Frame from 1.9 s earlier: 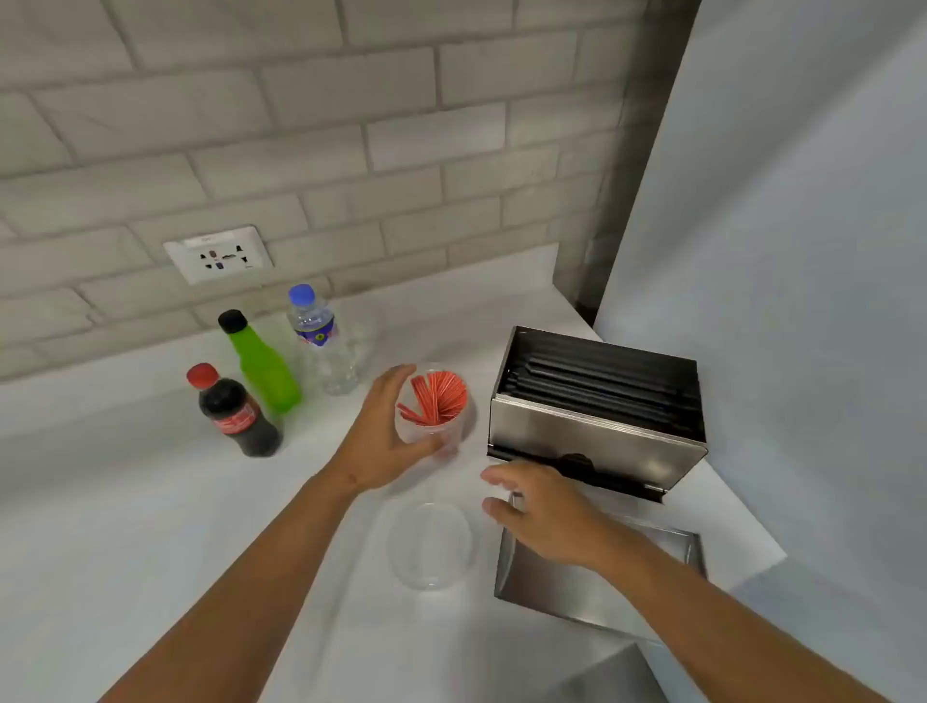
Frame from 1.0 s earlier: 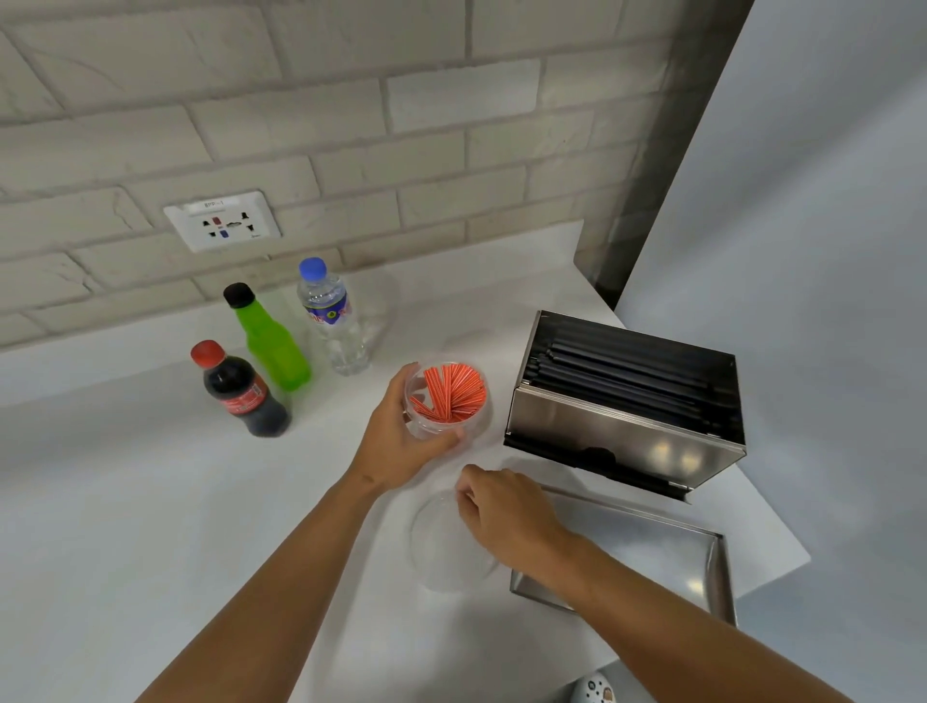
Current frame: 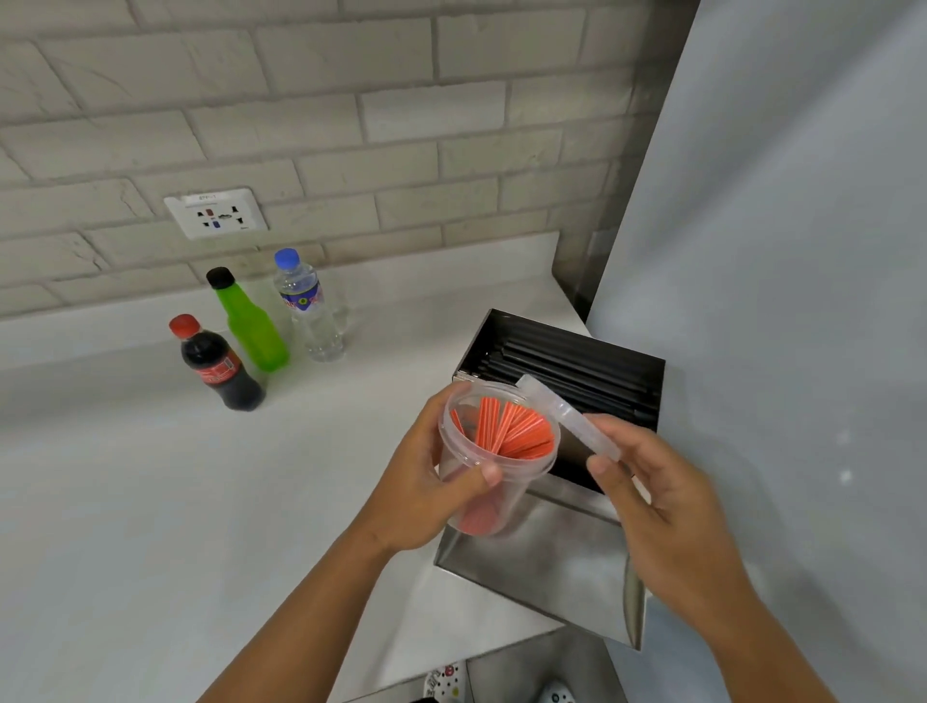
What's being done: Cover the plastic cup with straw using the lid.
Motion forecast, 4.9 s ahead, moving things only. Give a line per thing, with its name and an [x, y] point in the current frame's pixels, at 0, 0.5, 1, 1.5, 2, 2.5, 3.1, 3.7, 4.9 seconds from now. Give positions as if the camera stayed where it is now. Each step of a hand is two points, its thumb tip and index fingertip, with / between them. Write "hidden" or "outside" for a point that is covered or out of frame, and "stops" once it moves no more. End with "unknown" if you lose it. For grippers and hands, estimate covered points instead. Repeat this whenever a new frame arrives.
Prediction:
clear plastic cup with red straws: [494, 458] [540, 494] [567, 470] [571, 449] [557, 428] [558, 437] [559, 443] [547, 424] [547, 410]
clear round plastic lid: [568, 417] [565, 436] [582, 405] [583, 381] [566, 373] [572, 379] [579, 393] [593, 413] [598, 394]
left hand: [508, 453]/[486, 377] [532, 437]/[527, 389] [532, 382]/[544, 347] [524, 359]/[548, 339] [545, 356]/[523, 320] [505, 351]/[524, 331] [501, 361]/[523, 337] [508, 388]/[519, 397] [510, 380]/[503, 372]
right hand: [594, 459]/[583, 421] [584, 489]/[580, 435] [601, 445]/[594, 394] [611, 411]/[602, 357] [589, 408]/[585, 364] [596, 401]/[591, 347] [575, 421]/[577, 364] [591, 417]/[599, 333] [604, 364]/[595, 314]

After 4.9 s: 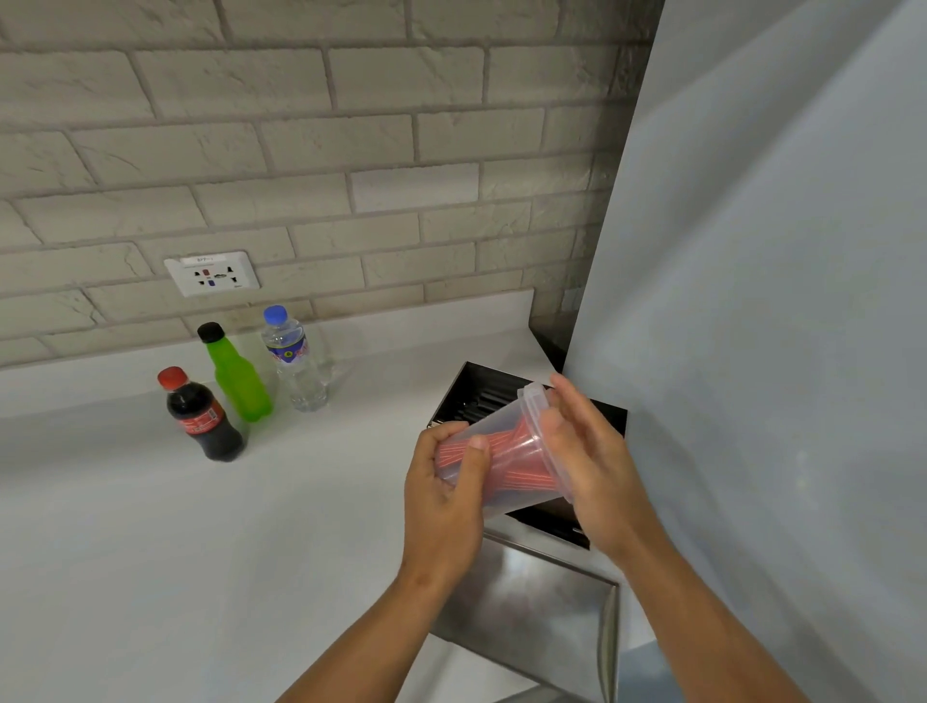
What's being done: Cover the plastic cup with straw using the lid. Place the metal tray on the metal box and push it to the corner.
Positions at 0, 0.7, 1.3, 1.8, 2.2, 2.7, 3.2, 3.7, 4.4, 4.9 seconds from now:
clear plastic cup with red straws: [504, 458] [525, 466] [519, 467] [487, 466] [425, 480] [328, 482] [311, 479] [342, 481] stops
clear round plastic lid: [549, 442] [522, 424] [515, 432] [493, 445] [440, 468] [345, 468] [332, 469] stops
rectangular metal tray: [524, 613] [524, 613] [524, 613] [524, 613] [524, 613] [524, 613] [524, 613] [524, 613] [522, 610] [524, 577]
left hand: [473, 429]/[469, 423] [521, 422]/[480, 377] [490, 429]/[486, 396] [470, 433]/[458, 385] [407, 452]/[432, 428] [311, 462]/[319, 451] [301, 456]/[301, 442] [389, 486]/[398, 478] [464, 576]/[460, 542] [429, 527]/[432, 481]
right hand: [552, 415]/[551, 368] [600, 413]/[556, 385] [568, 423]/[555, 392] [536, 431]/[500, 425] [474, 448]/[451, 446] [374, 472]/[364, 468] [356, 468]/[357, 457] [486, 498]/[484, 477] [607, 611]/[613, 588] [597, 630]/[591, 657]

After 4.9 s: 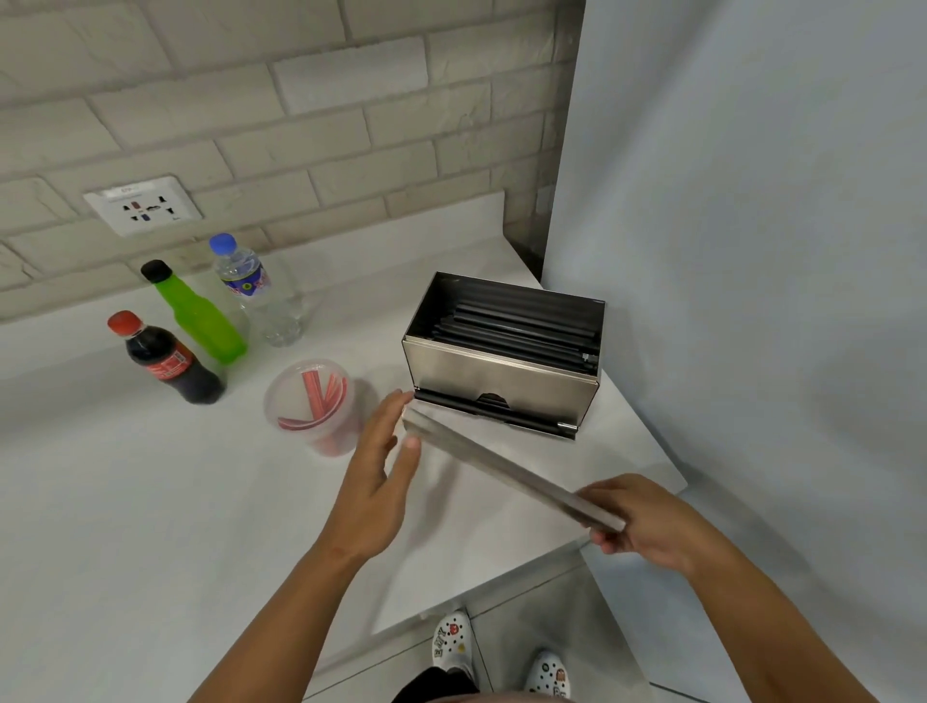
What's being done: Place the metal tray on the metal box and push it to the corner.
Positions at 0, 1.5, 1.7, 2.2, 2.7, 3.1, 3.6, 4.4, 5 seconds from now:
rectangular metal tray: [513, 470] [514, 316] stops
left hand: [411, 432]/[410, 391] [462, 277]/[423, 314] [464, 277]/[422, 310] [467, 315]/[459, 275] [495, 365]/[512, 298] [496, 363]/[509, 302] [530, 377]/[551, 345] [410, 318]/[413, 300] [412, 320]/[419, 301]
right hand: [583, 507]/[579, 529] [591, 298]/[588, 327] [585, 303]/[587, 329] [577, 321]/[590, 294] [548, 379]/[564, 306] [552, 383]/[566, 315] [584, 390]/[579, 343] [482, 336]/[477, 304] [450, 306]/[450, 273]

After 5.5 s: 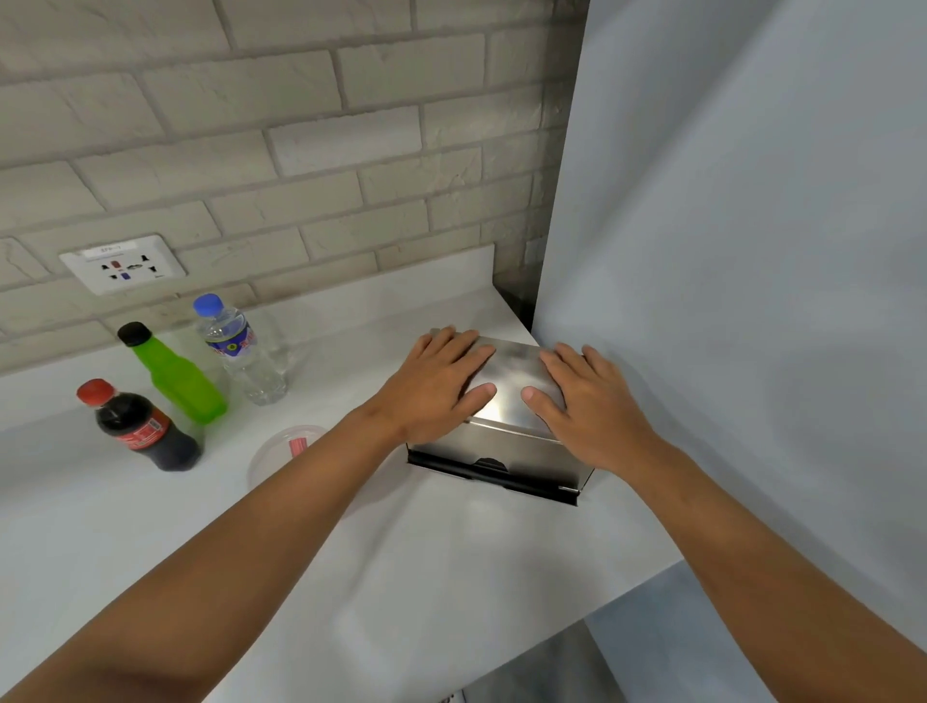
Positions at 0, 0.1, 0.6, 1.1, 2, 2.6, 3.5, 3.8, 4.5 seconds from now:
rectangular metal tray: [505, 383] [506, 383] [508, 384] [511, 408] [512, 433] [479, 369] [438, 273] [439, 261] [440, 259]
metal straw dispenser box: [501, 425] [501, 425] [502, 422] [510, 440] [514, 463] [483, 399] [443, 301] [445, 290] [446, 288]
left hand: [487, 382]/[487, 343] [488, 382]/[488, 344] [468, 381]/[436, 334] [469, 420]/[426, 371] [470, 484]/[406, 424] [441, 419]/[385, 366] [412, 310]/[366, 277] [414, 295]/[369, 263] [406, 315]/[364, 282]
right hand: [530, 391]/[544, 360] [532, 392]/[546, 366] [538, 421]/[582, 365] [553, 443]/[565, 380] [563, 457]/[591, 385] [529, 394]/[555, 334] [480, 295]/[504, 253] [478, 283]/[502, 242] [497, 307]/[511, 267]

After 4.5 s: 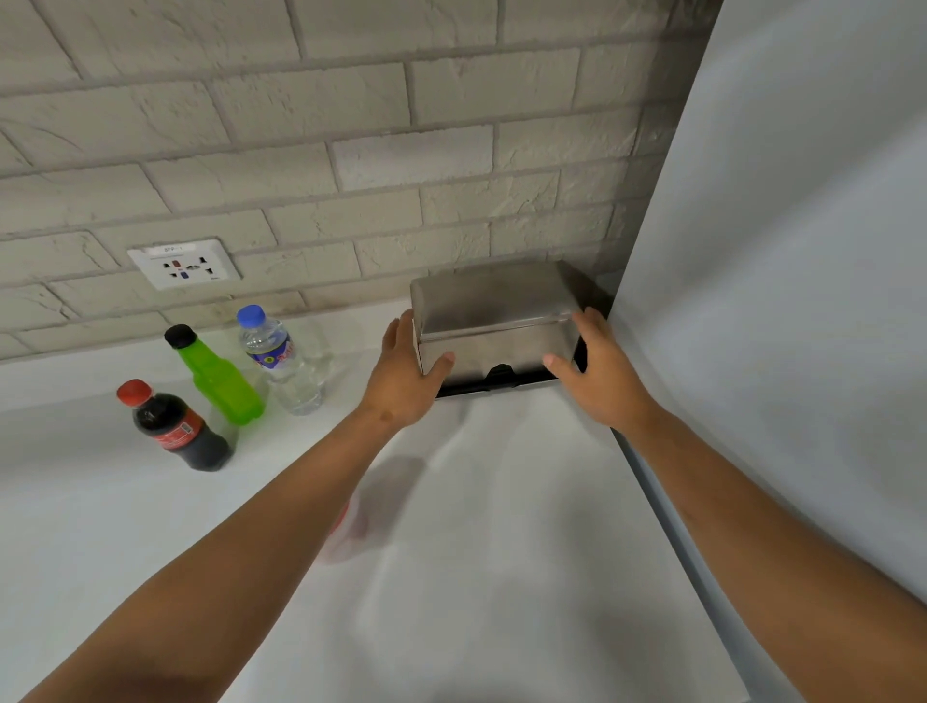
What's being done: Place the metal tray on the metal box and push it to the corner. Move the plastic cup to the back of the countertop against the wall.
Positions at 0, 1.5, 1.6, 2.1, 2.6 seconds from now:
clear plastic cup with red straws: [343, 529] [308, 516] [312, 514] [328, 482] [350, 430]
clear round plastic lid: hidden [326, 494] [331, 494] [344, 468] [364, 417]
rectangular metal tray: [492, 297] [469, 300] stops
metal straw dispenser box: [495, 328] [471, 333] stops
left hand: [447, 352]/[410, 309] [269, 515]/[277, 473] [276, 517]/[279, 472] [297, 504]/[292, 454] [318, 446]/[308, 401]
right hand: [549, 357]/[573, 312] [312, 557]/[316, 509] [308, 558]/[314, 514] [321, 518]/[342, 468] [345, 453]/[358, 420]

